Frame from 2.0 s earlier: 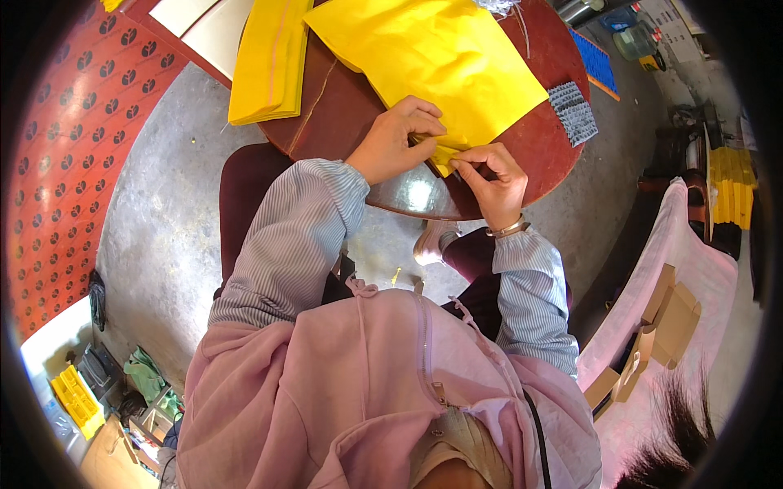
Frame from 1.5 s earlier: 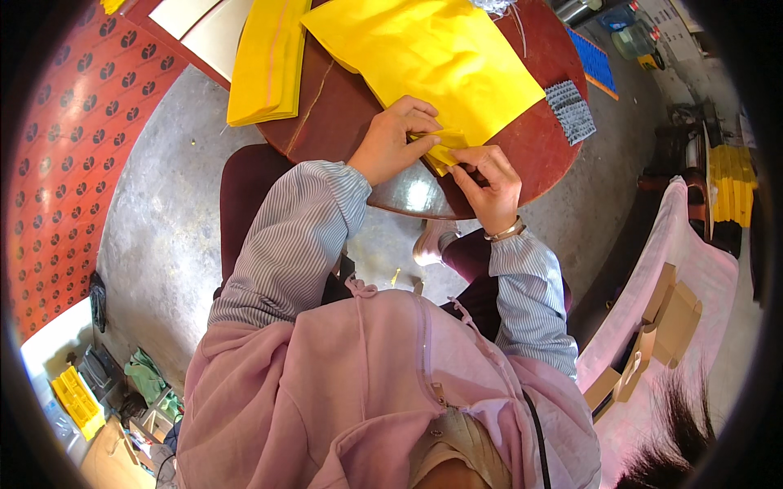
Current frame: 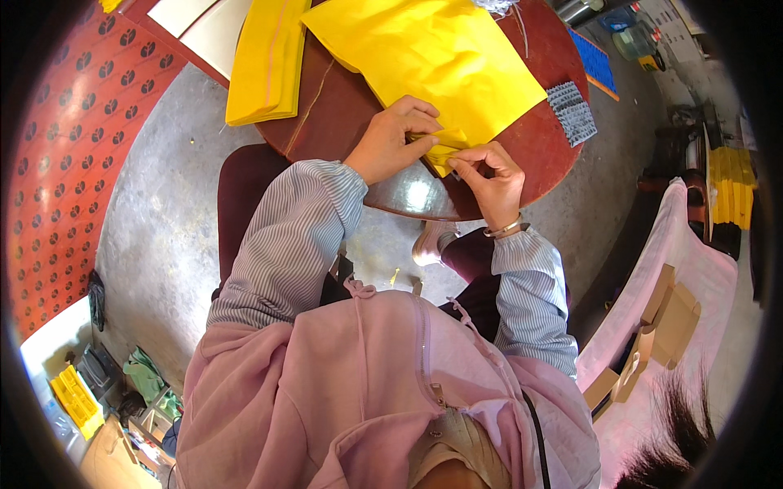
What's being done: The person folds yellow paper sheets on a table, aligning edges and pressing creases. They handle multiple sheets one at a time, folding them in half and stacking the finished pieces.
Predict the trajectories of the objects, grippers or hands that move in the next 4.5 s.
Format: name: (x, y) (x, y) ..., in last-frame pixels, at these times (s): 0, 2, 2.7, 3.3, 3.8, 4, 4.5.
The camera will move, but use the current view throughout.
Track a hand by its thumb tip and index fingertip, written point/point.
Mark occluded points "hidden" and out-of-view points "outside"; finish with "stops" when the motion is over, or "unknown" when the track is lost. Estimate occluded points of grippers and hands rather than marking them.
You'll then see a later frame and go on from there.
right hand: (453, 162)/(457, 156) (457, 162)/(460, 154) (455, 157)/(459, 154) (457, 178)/(456, 164) (454, 163)/(456, 156) stops

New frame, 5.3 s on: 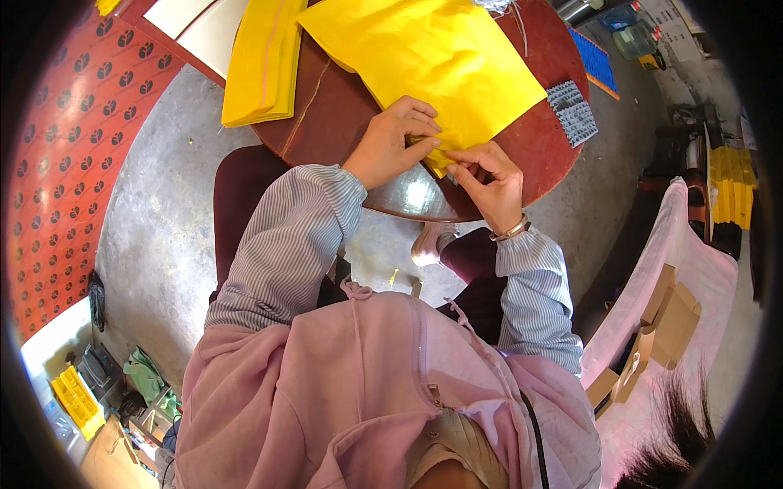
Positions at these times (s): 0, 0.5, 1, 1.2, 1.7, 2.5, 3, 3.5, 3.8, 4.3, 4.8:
stack of unfolded yellow paper sheets: (426, 66) (426, 66) (426, 66) (426, 66) (434, 48) outside outside stops
thin batch of yellow paper sheets: (426, 66) (427, 66) (426, 66) (426, 65) (431, 47) (457, 0) outside (441, 119) (431, 133) (438, 141) (438, 143)
left hand: (431, 143)/(435, 135) (426, 150)/(435, 136) (425, 154)/(436, 138) (432, 155)/(436, 140) (442, 145)/(445, 132) (467, 63)/(478, 28) (420, 0)/outside (397, 168)/(424, 143) (401, 198)/(423, 163) (409, 128)/(424, 84) (404, 130)/(427, 95)
right hand: (452, 168)/(452, 158) (451, 164)/(453, 158) (451, 165)/(453, 157) (450, 162)/(457, 153) (461, 149)/(463, 135) (515, 77)/(511, 65) (556, 15)/(549, 3) (509, 214)/(507, 206) (508, 221)/(508, 213) (495, 238)/(497, 210) (493, 236)/(494, 209)

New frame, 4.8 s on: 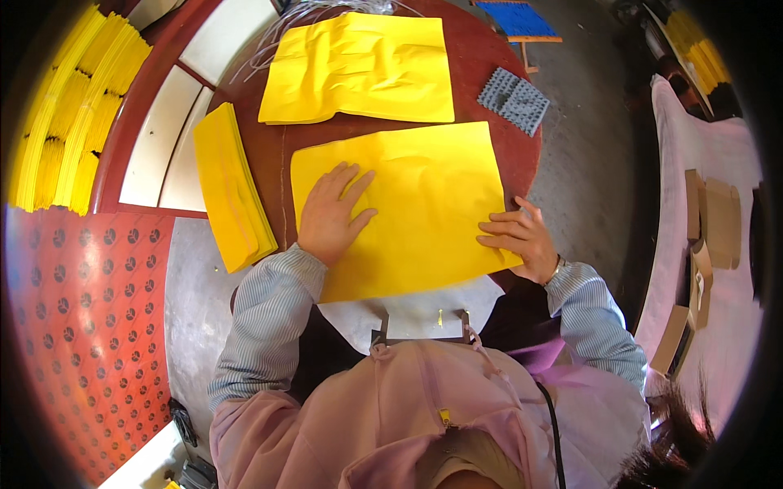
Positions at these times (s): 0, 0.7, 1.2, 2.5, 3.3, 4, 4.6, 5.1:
thin batch of yellow paper sheets: (404, 208) (399, 211) (395, 188) (403, 186) (406, 208) (396, 188) stops
left hand: (371, 211)/(373, 172) (333, 226)/(342, 192) (308, 249)/(308, 208) (324, 246)/(304, 217) (320, 260)/(322, 251) (318, 241)/(298, 219) stops
right hand: (492, 262)/(482, 237) (500, 234)/(491, 224) (504, 208)/(505, 204) (500, 216)/(516, 185) (499, 226)/(504, 213) (503, 212)/(515, 184) stops

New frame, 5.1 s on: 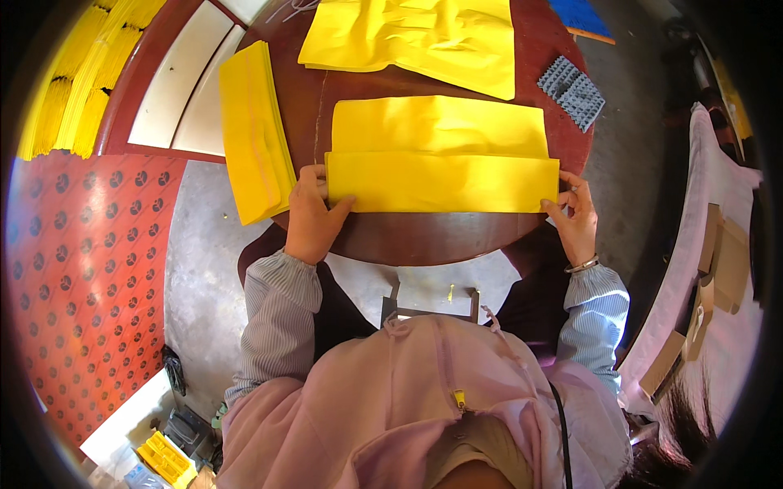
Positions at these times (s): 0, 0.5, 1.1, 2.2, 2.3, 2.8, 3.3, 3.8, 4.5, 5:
thin batch of yellow paper sheets: (440, 155) (443, 155) (451, 152) (438, 149) (438, 149) (438, 150) (439, 144) (433, 154) (431, 170) (433, 146)
left hand: (349, 200)/(328, 175) (348, 198)/(324, 173) (364, 184)/(364, 148) (431, 190)/(394, 144) (429, 191)/(392, 146) (430, 186)/(394, 133) (430, 181)/(394, 127) (372, 230)/(345, 206) (342, 181)/(340, 185) (368, 126)/(352, 83)
right hand: (545, 202)/(560, 174) (540, 205)/(558, 172) (528, 199)/(550, 168) (495, 186)/(501, 148) (493, 185)/(501, 146) (489, 190)/(503, 149) (441, 194)/(439, 150) (462, 200)/(472, 159) (456, 250)/(455, 214) (474, 170)/(518, 83)

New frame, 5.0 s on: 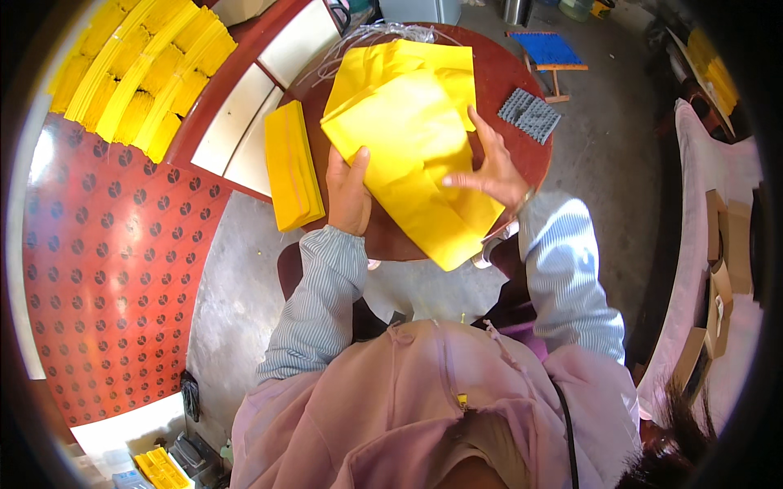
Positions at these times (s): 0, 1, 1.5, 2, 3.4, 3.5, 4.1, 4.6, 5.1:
thin batch of yellow paper sheets: (410, 161) (413, 108) (416, 106) (424, 165) (427, 200) stops
left hand: (365, 147)/(356, 125) (385, 119)/(380, 98) (385, 126)/(380, 107) (411, 123)/(411, 116) (406, 167)/(410, 143) (405, 168)/(410, 143) (404, 174)/(410, 145) (403, 172)/(409, 143) (408, 194)/(427, 157)
right hand: (441, 175)/(467, 111) (439, 126)/(439, 106) (448, 123)/(446, 101) (472, 161)/(468, 143) (441, 202)/(444, 178) (439, 201)/(444, 175) (437, 195)/(437, 178) (445, 186)/(445, 163) (436, 194)/(435, 178)

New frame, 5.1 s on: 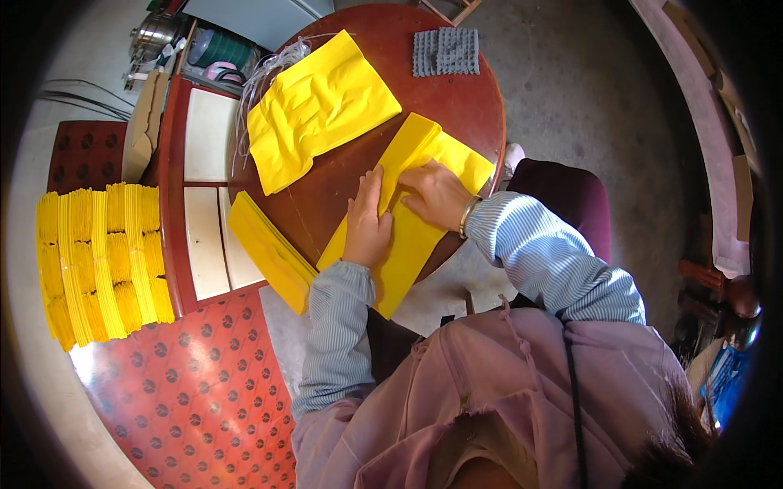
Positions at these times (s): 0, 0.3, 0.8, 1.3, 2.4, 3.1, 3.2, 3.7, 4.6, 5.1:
thin batch of yellow paper sheets: (406, 210) (404, 206) (396, 209) (398, 215) (403, 183) (402, 186) (404, 196) (410, 202) (413, 207) (408, 214)
left hand: (384, 212)/(377, 167) (398, 214)/(387, 171) (405, 212)/(388, 176) (399, 238)/(364, 211) (379, 207)/(361, 178) (386, 209)/(369, 178) (392, 210)/(374, 179) (416, 208)/(390, 173) (374, 248)/(380, 226) (388, 284)/(379, 245)
right hand: (407, 198)/(396, 184) (436, 195)/(430, 186) (416, 170)/(398, 138) (425, 165)/(403, 132) (371, 185)/(356, 156) (388, 174)/(368, 151) (410, 156)/(392, 132) (418, 167)/(394, 141) (474, 137)/(438, 134) (523, 174)/(470, 173)

